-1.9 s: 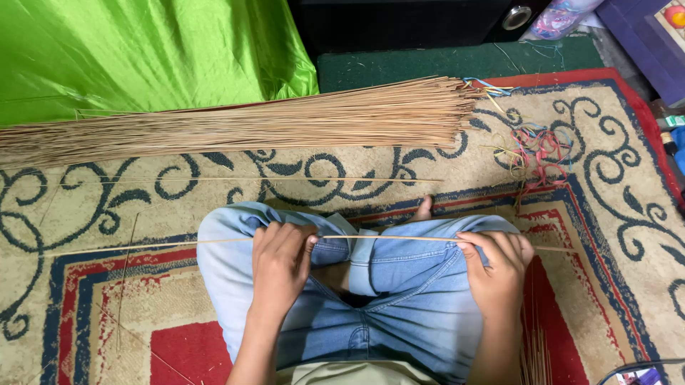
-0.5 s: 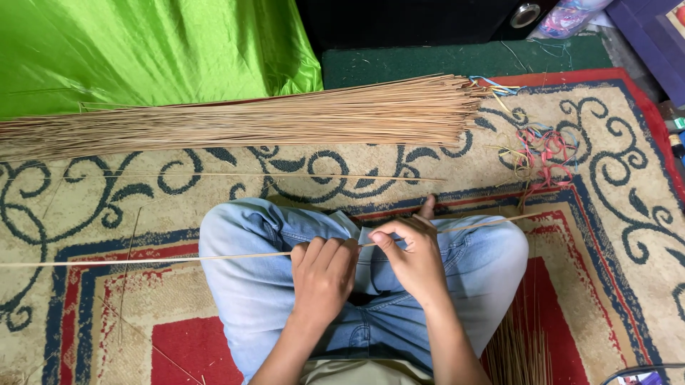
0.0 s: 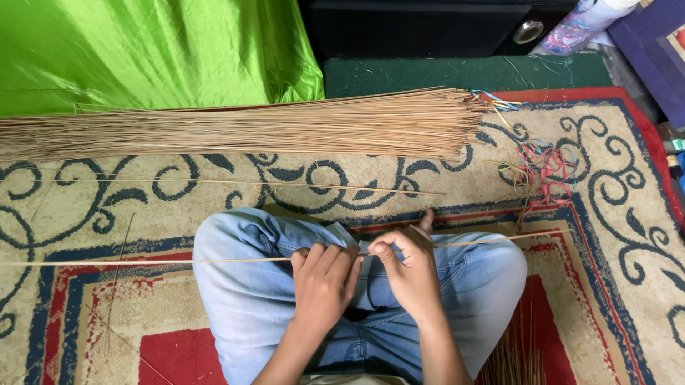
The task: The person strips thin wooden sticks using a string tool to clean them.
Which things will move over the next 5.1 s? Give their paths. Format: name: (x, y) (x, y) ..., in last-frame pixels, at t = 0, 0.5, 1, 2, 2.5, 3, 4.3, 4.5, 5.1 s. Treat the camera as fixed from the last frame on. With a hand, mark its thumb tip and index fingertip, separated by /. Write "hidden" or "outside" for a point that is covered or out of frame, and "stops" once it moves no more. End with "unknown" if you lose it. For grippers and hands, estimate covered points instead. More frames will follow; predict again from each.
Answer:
long thin wooden stick: (276, 259) (323, 237) (330, 209) (318, 204) (310, 201) (312, 181) (323, 207) stops
left hand: (362, 256)/(356, 252) (339, 231)/(333, 238) (317, 203)/(315, 207) (353, 210)/(353, 203) (359, 205)/(356, 208) (309, 194)/(311, 205) (339, 208)/(333, 216) stops
right hand: (373, 242)/(372, 252) (407, 240)/(405, 239) (437, 216)/(436, 218) (442, 209)/(440, 216) (440, 207)/(439, 213) (443, 204)/(441, 211) (429, 214)/(431, 212) stops

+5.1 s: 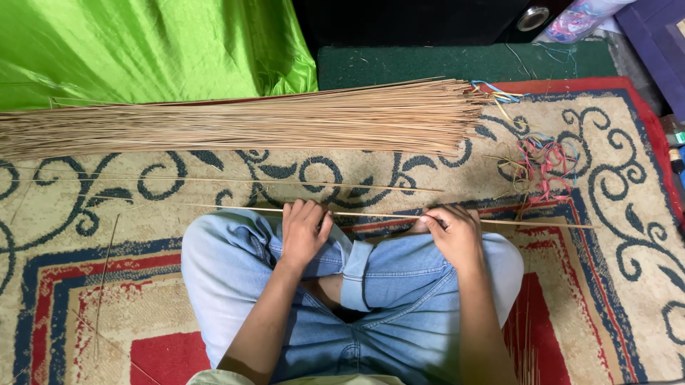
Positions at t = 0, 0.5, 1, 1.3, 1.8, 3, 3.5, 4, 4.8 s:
long thin wooden stick: (312, 212) (312, 207) (310, 213) (311, 213) (313, 213) (319, 194) (301, 204) (257, 197) (245, 199)
left hand: (330, 212)/(322, 220) (332, 209)/(320, 218) (330, 211)/(324, 219) (327, 208)/(325, 213) (331, 210)/(329, 215) (326, 208)/(320, 196) (308, 204)/(305, 203) (323, 203)/(315, 208) (328, 206)/(320, 211)
right hand: (422, 216)/(426, 217) (425, 212)/(429, 215) (420, 215)/(424, 217) (422, 215)/(425, 215) (419, 217)/(424, 217) (427, 213)/(431, 212) (429, 212)/(431, 209) (387, 209)/(386, 205) (382, 213)/(381, 211)

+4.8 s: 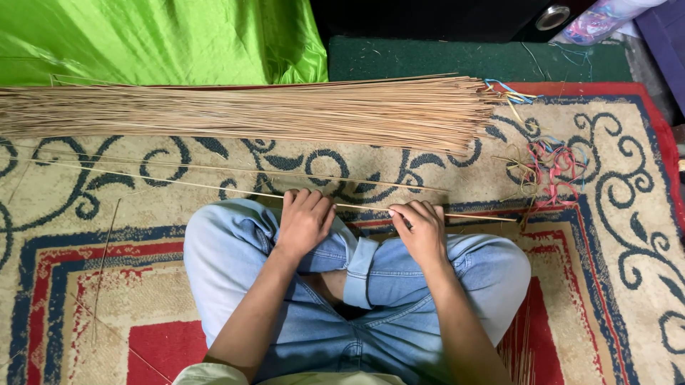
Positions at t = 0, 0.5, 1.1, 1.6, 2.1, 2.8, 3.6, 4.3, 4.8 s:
long thin wooden stick: (250, 192) (243, 196) (244, 196) (245, 193) (252, 188) (272, 177) (288, 195) (310, 193) (307, 193)
left hand: (336, 204)/(327, 209) (342, 210)/(332, 212) (337, 207)/(330, 213) (330, 200)/(327, 205) (338, 207)/(332, 205) (287, 181)/(281, 178) (326, 201)/(322, 199) (328, 202)/(324, 194) (315, 193)/(311, 197)
right hand: (390, 214)/(389, 211) (389, 215)/(388, 212) (389, 213)/(390, 213) (388, 214)/(388, 215) (397, 211)/(399, 212) (422, 203)/(420, 208) (406, 206)/(408, 211) stops

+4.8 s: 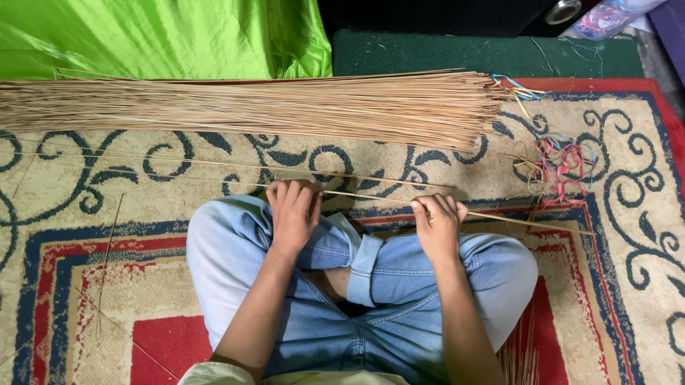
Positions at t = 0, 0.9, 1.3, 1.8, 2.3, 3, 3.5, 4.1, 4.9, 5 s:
long thin wooden stick: (310, 189) (313, 200) (329, 194) (300, 176) (304, 181) (299, 149) (304, 159) (318, 208) (336, 207) (336, 206)
left hand: (319, 189)/(315, 193) (341, 205)/(330, 208) (318, 192)/(310, 190) (323, 197)/(317, 171) (349, 197)/(354, 204) (316, 184)/(315, 158) (306, 195)/(293, 174) (341, 210)/(330, 215) (335, 205)/(326, 208) (333, 204)/(324, 208)
right hand: (411, 202)/(415, 207) (398, 210)/(401, 210) (406, 206)/(409, 207) (416, 202)/(417, 205) (408, 203)/(411, 205) (429, 199)/(425, 205) (421, 201)/(421, 206) (399, 215)/(397, 213) (404, 216)/(403, 214) (403, 216)/(403, 214)

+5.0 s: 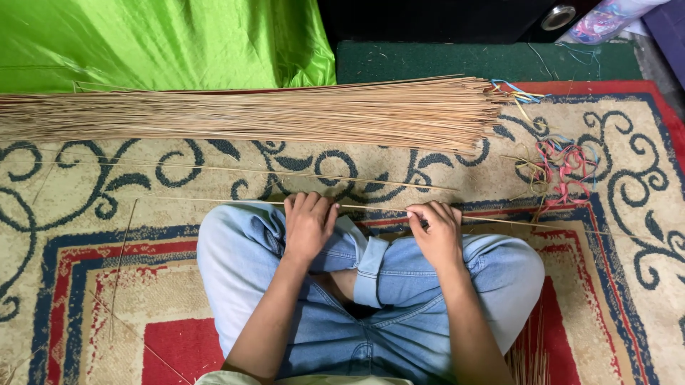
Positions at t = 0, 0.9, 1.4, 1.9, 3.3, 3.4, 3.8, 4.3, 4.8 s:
long thin wooden stick: (342, 206) (353, 214) (353, 216) (350, 218) (329, 205) (328, 207) (325, 211) (302, 207) (291, 204)
left hand: (340, 204)/(330, 209) (353, 213)/(342, 220) (355, 215)/(344, 224) (358, 218)/(349, 224) (337, 204)/(329, 212) (339, 206)/(330, 212) (351, 212)/(340, 218) (344, 208)/(334, 214) (342, 208)/(331, 213)

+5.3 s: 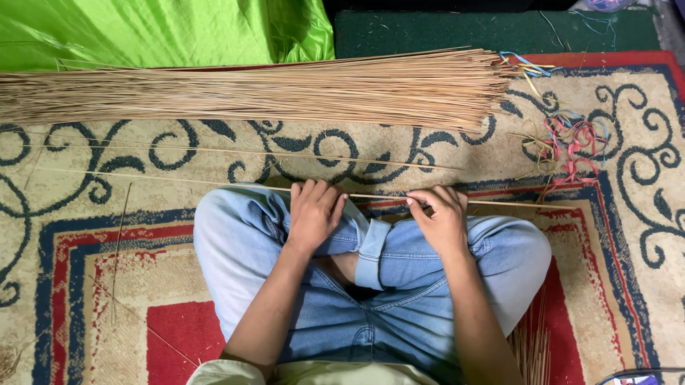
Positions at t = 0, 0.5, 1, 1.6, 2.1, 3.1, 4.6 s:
long thin wooden stick: (287, 189) (287, 191) (287, 191) (328, 185) (347, 185) (368, 192) (368, 186)
left hand: (346, 193)/(336, 198) (354, 198)/(342, 207) (354, 196)/(342, 205) (328, 190)/(321, 195) (319, 182)/(317, 187) (335, 189)/(328, 194) (322, 184)/(314, 191)
right hand: (409, 201)/(409, 198) (405, 204)/(418, 204) (407, 204)/(409, 201) (418, 197)/(421, 196) (423, 195)/(422, 192) (414, 197)/(415, 195) (423, 197)/(424, 195)

